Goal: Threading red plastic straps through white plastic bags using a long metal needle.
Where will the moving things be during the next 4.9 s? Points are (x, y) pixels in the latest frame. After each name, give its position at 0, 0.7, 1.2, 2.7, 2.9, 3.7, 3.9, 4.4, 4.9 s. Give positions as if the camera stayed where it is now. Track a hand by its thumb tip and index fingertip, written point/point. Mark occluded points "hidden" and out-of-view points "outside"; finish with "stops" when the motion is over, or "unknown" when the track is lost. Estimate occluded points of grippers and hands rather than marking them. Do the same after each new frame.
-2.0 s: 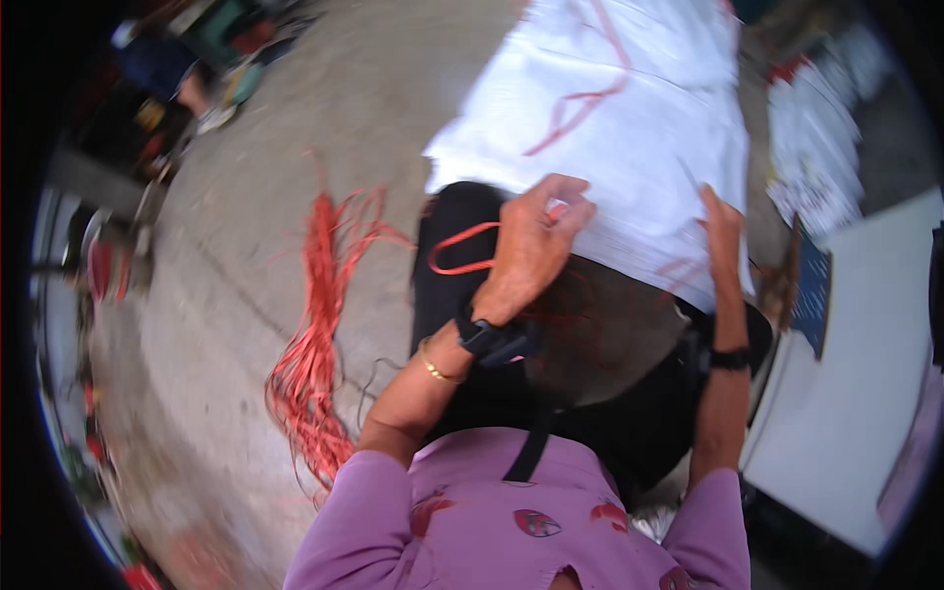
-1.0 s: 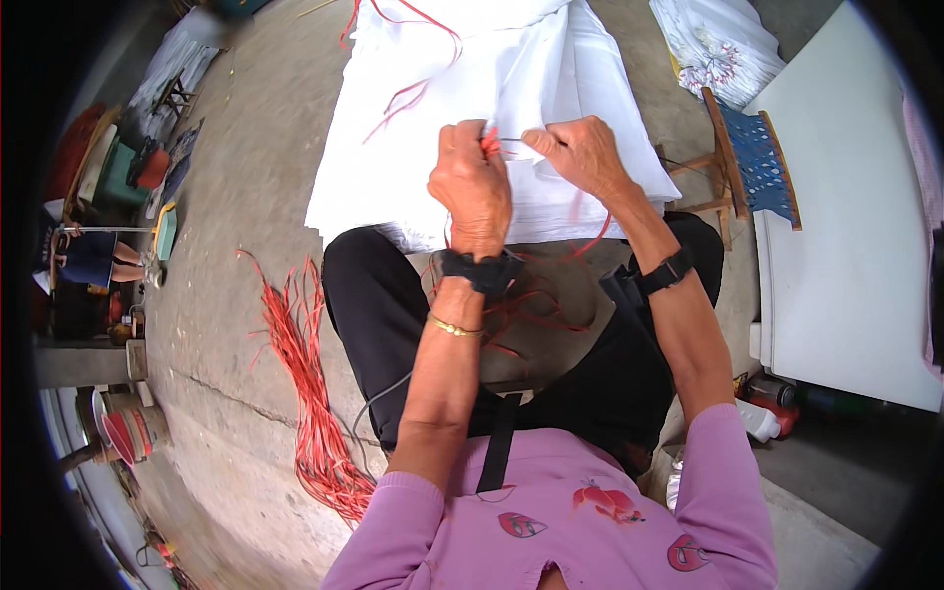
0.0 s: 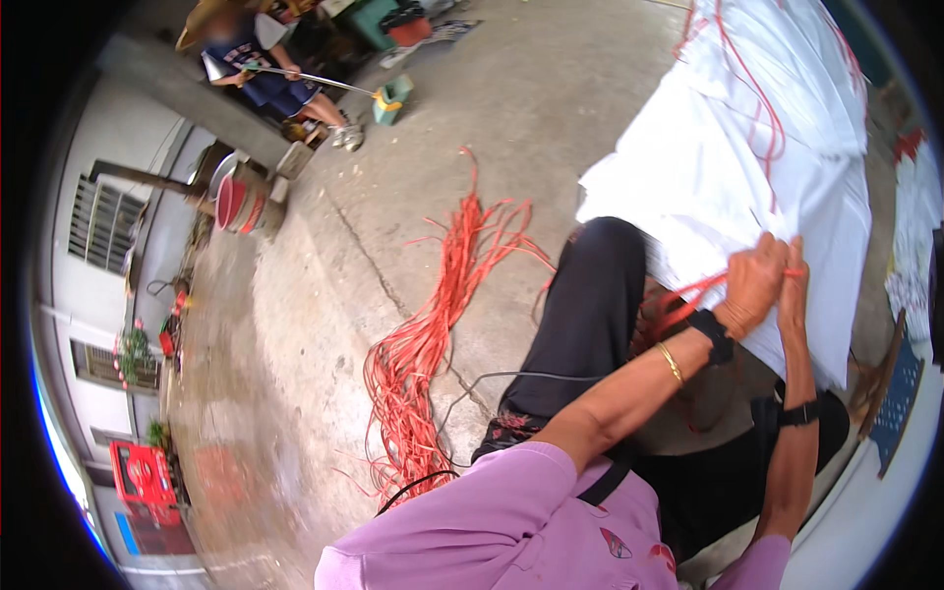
long metal needle: (757, 220) hidden hidden (734, 214) (725, 227) (726, 196) (742, 189) (739, 187) hidden
white plastic bag: (745, 206) (724, 203) (742, 194) (753, 187) (750, 188) (753, 177) (761, 176) (772, 176) (746, 178)
red plastic strap: (769, 327) (759, 335) (745, 347) (768, 332) (775, 341) (738, 286) (762, 325) (767, 329) (758, 317)
small bunch of red plastic straps: (681, 302) (665, 309) (657, 303) (669, 340) (661, 346) (658, 278) (679, 361) (676, 274) (654, 334)
left hand: (778, 256)/(773, 257) (767, 261)/(761, 258) (739, 268)/(752, 243) (690, 212)/(699, 197) (702, 210)/(708, 203) (727, 237)/(738, 235) (720, 223)/(727, 206) (751, 234)/(762, 223) (671, 182)/(673, 176)
right hand: (793, 234)/(772, 263) (780, 235)/(764, 272) (759, 236)/(755, 248) (754, 222)/(775, 257) (744, 235)/(774, 257) (745, 207)/(745, 245) (758, 209)/(753, 235) (767, 199)/(754, 236) (739, 214)/(764, 240)

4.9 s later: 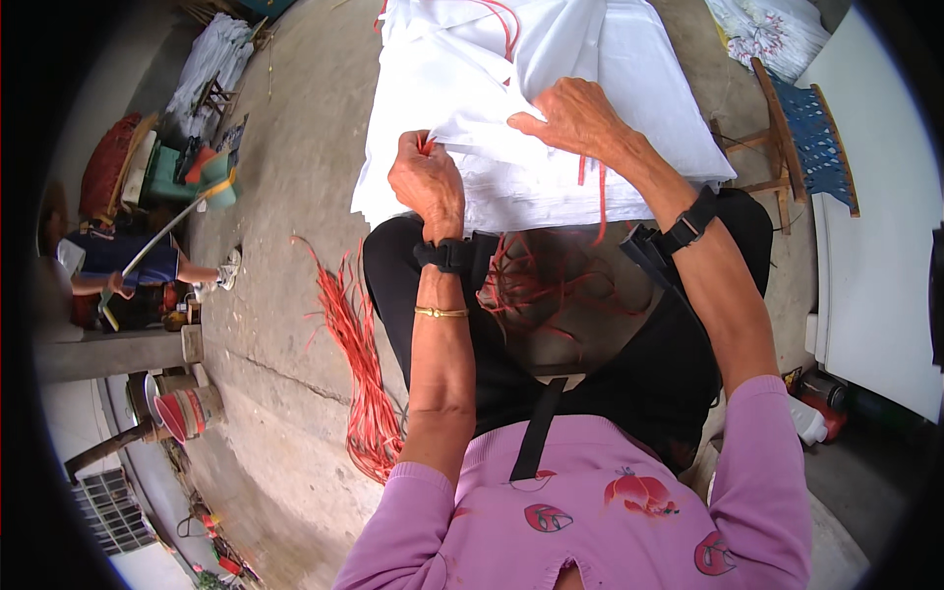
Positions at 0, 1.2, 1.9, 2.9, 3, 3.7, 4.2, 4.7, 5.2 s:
red plastic strap: (602, 192) (618, 203) (621, 205) (620, 202) (620, 203) (624, 207) (628, 205) (625, 194) (632, 190)
small bunch of red plastic straps: (513, 280) (539, 289) (560, 286) (554, 287) (553, 288) (556, 294) (552, 292) (557, 292) (542, 287)
left hand: (431, 145)/(429, 138) (468, 139)/(463, 137) (527, 134)/(517, 114) (489, 144)/(492, 150) (493, 141)/(496, 148) (478, 138)/(476, 145) (528, 117)/(521, 123) (505, 139)/(507, 128) (503, 131)/(502, 121)
right hand: (508, 120)/(557, 121) (530, 115)/(573, 137) (517, 95)/(548, 128) (532, 104)/(570, 119) (533, 102)/(571, 117) (535, 120)/(571, 123) (521, 105)/(557, 128) (531, 100)/(565, 119) (538, 126)/(572, 125)

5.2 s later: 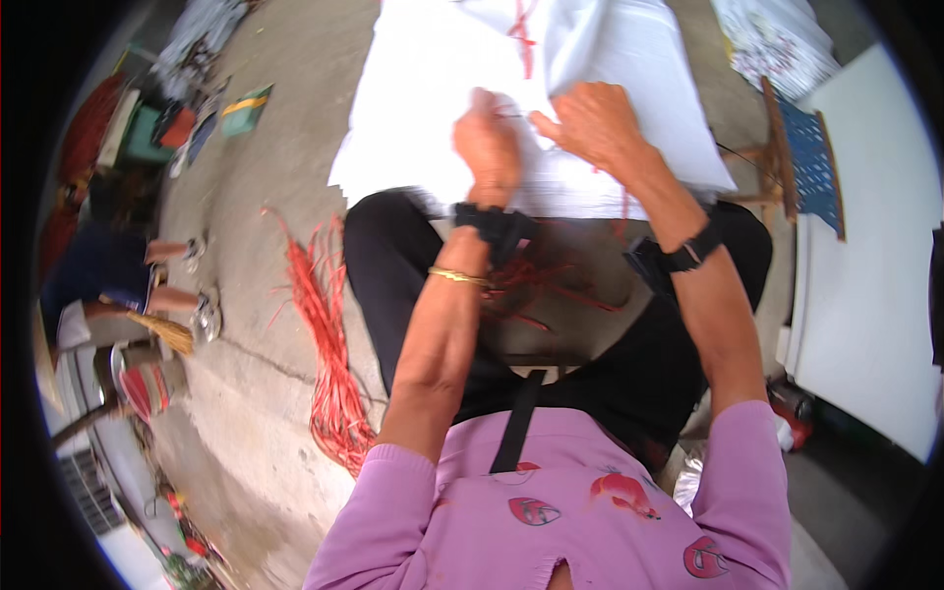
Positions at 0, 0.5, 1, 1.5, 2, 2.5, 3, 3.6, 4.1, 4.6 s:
white plastic bag: (501, 66) (508, 49) (507, 53) (497, 28) (518, 12) outside (532, 1) outside (514, 1) outside
red plastic strap: (644, 185) (666, 176) (663, 164) (634, 131) (627, 69) (583, 68) (588, 88) (611, 126) (588, 259) (716, 257)
small bunch of red plastic straps: (528, 280) (566, 70) (579, 86) (515, 66) (572, 161) (525, 197) (512, 243) (537, 223) (535, 219) (509, 223)
left hand: (506, 115)/(506, 104) (568, 96)/(563, 81) (576, 104)/(568, 81) (546, 66)/(544, 74) (551, 72)/(554, 81) (518, 64)/(526, 78) (525, 69)/(523, 79) (519, 45)/(522, 51) (484, 49)/(479, 59) (444, 35)/(435, 40)
right hand: (544, 114)/(578, 118) (581, 76)/(587, 73) (596, 61)/(598, 49) (597, 96)/(597, 87) (584, 106)/(582, 101) (559, 98)/(554, 104) (563, 111)/(554, 122) (592, 169)/(584, 182) (649, 380)/(644, 407) (780, 414)/(768, 417)

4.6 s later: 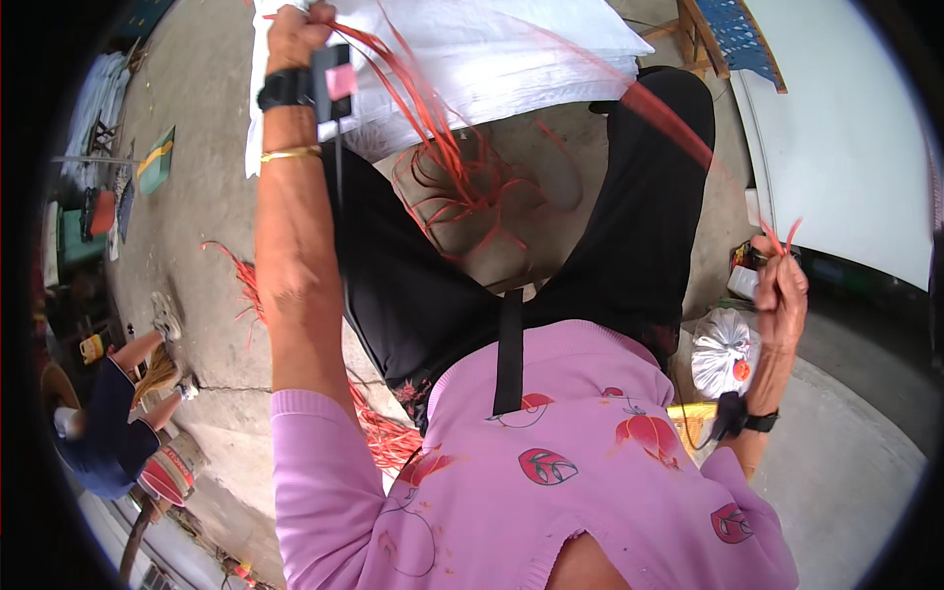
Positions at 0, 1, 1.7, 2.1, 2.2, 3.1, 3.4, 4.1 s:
long metal needle: hidden hidden hidden (510, 73) (508, 74) (486, 85) (519, 18) (495, 46)
red plastic strap: (664, 118) outside stops
small bunch of red plastic straps: (445, 147) (378, 79) (441, 142) (449, 162) (444, 170) (459, 163) (476, 173) (488, 175)
red plastic strap: hidden hidden hidden hidden hidden (427, 85) (492, 33) (488, 115)
left hand: outside/(323, 2) outside outside outside outside (321, 14)/(332, 13) (404, 36)/(430, 48) (495, 78)/(504, 94)
right hand: (781, 261)/(770, 266) (714, 200)/(718, 210) (671, 112)/(674, 121) (484, 94)/(497, 105) (462, 121)/(465, 129) (492, 91)/(504, 98) (506, 42)/(511, 55) (475, 59)/(492, 71)

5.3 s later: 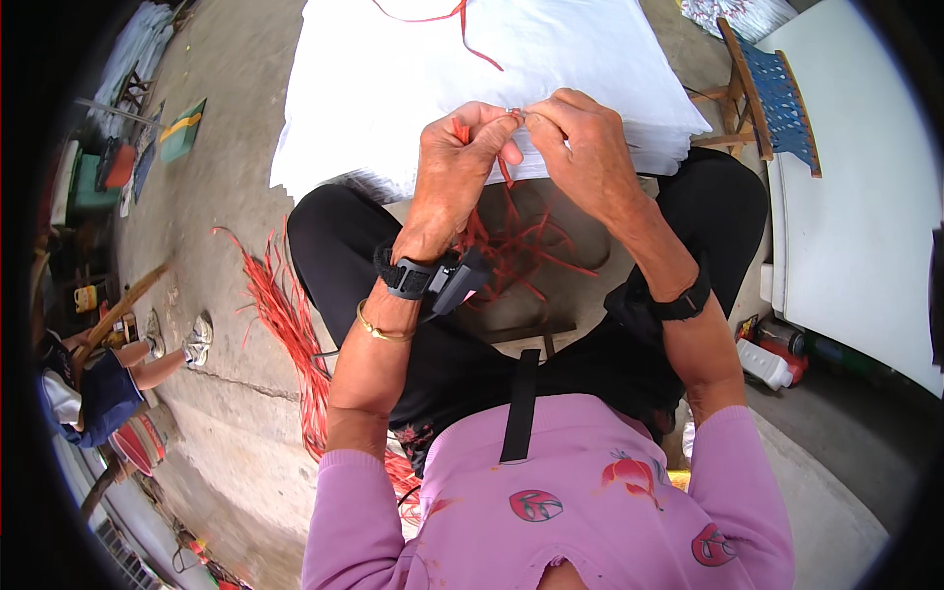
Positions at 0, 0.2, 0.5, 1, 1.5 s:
long metal needle: (528, 114) (526, 114) (528, 117) (575, 100) (616, 87)
small bunch of red plastic straps: (504, 248) (503, 247) (506, 249) (487, 242) (479, 117)
red plastic strap: (504, 168) (501, 168) (502, 174) (477, 145) hidden
left hand: (512, 118)/(520, 120) (509, 117)/(517, 119) (512, 124)/(521, 126) (493, 132)/(506, 133) (512, 100)/(516, 114)
right hand: (538, 121)/(536, 123) (536, 123)/(534, 124) (541, 123)/(539, 125) (523, 136)/(516, 135) (574, 90)/(555, 90)

